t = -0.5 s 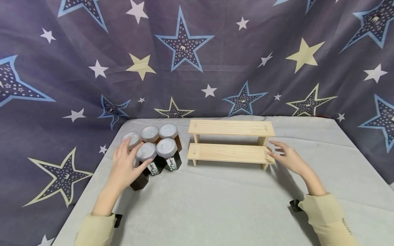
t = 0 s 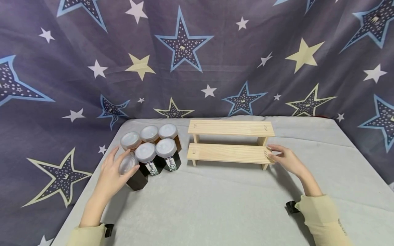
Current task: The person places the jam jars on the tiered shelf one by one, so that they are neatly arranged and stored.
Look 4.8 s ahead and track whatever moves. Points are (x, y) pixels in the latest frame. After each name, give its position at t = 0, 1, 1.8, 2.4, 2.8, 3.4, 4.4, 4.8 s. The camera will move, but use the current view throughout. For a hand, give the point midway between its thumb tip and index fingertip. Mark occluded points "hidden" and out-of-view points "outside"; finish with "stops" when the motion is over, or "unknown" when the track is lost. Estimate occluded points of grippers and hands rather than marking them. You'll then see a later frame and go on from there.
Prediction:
dark red jam jar with red label: (133, 172) (133, 172) (133, 172) (130, 170) (126, 166) (116, 154) (144, 135) (159, 133)
left hand: (129, 159) (128, 164) (128, 165) (124, 162) (118, 157) (109, 145) (137, 125) (153, 123)

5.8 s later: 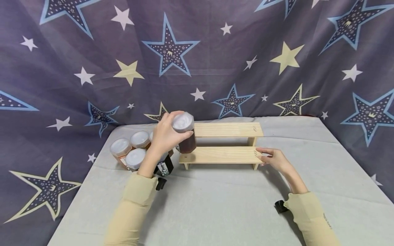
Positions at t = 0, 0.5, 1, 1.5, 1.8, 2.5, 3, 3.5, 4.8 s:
dark red jam jar with red label: (185, 133) (203, 127) (220, 121) (232, 119) (238, 119) (244, 117) stops
left hand: (182, 122) (201, 116) (218, 110) (231, 108) (237, 107) (243, 106) (245, 104) (243, 105) (221, 132)

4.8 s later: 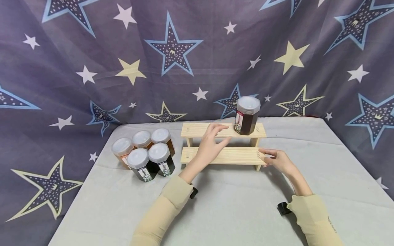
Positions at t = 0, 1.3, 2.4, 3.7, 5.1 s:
left hand: (224, 132) (175, 149) (144, 156) (138, 159) (138, 159)

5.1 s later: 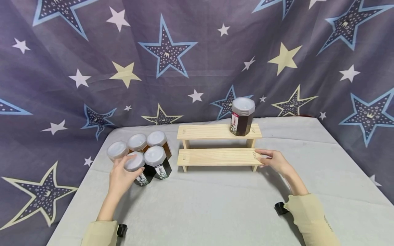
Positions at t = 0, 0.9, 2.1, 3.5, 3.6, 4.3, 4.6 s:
dark jam jar with white label: (139, 169) (132, 165) (134, 143) (188, 130) (191, 129) (210, 124) (214, 122)
left hand: (134, 162) (126, 156) (129, 134) (184, 122) (188, 121) (208, 116) (212, 113)

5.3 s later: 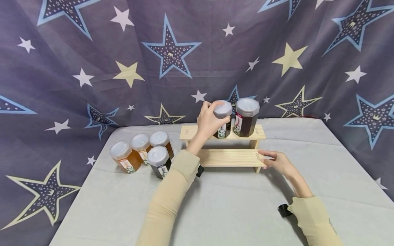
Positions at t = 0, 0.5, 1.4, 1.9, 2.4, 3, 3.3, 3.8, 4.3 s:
left hand: (221, 110) (216, 109) (189, 132) (172, 143) (161, 149) (156, 154) (155, 155) stops

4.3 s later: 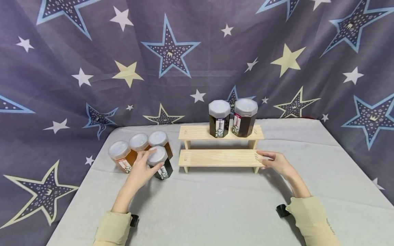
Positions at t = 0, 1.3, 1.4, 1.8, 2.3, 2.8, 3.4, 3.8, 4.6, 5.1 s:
dark jam jar with white label: (159, 163) (160, 162) (160, 162) (161, 163) (162, 162) (163, 160) (165, 153) (168, 148) (173, 137) (179, 131)
left hand: (154, 156) (156, 156) (155, 156) (157, 156) (157, 155) (157, 152) (160, 145) (162, 140) (168, 129) (174, 122)

